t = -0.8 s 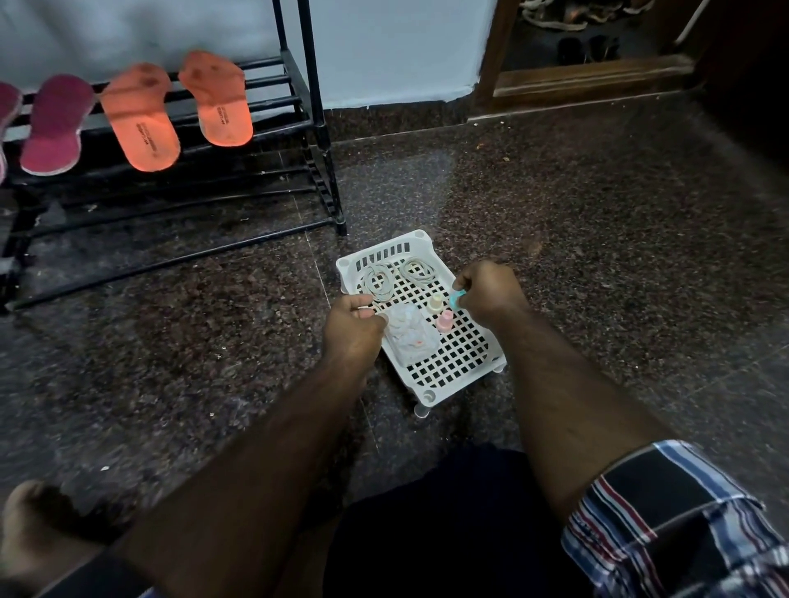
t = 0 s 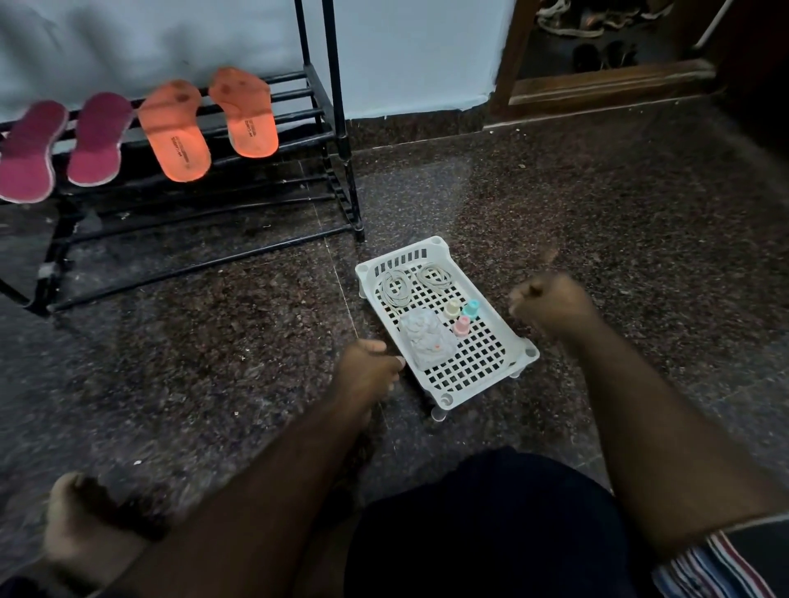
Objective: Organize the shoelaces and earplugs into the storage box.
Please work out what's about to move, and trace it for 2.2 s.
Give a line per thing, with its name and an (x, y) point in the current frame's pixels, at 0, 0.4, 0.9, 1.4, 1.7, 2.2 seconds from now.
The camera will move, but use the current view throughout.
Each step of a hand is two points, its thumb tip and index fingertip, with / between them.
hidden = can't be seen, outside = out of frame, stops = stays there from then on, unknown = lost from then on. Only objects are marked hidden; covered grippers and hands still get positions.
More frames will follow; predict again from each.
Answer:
white plastic basket: (444, 323) (442, 318) (446, 276) (429, 225) (412, 202) (386, 178)
left hand: (402, 363)/(386, 351) (438, 391)/(413, 366) (447, 341)/(426, 318) (433, 293)/(412, 275) (417, 294)/(397, 273) (386, 284)/(370, 264)
right hand: (514, 309)/(515, 303) (517, 342)/(519, 345) (485, 341)/(471, 330) (464, 282)/(456, 279) (447, 248)/(435, 247) (418, 216)/(408, 215)

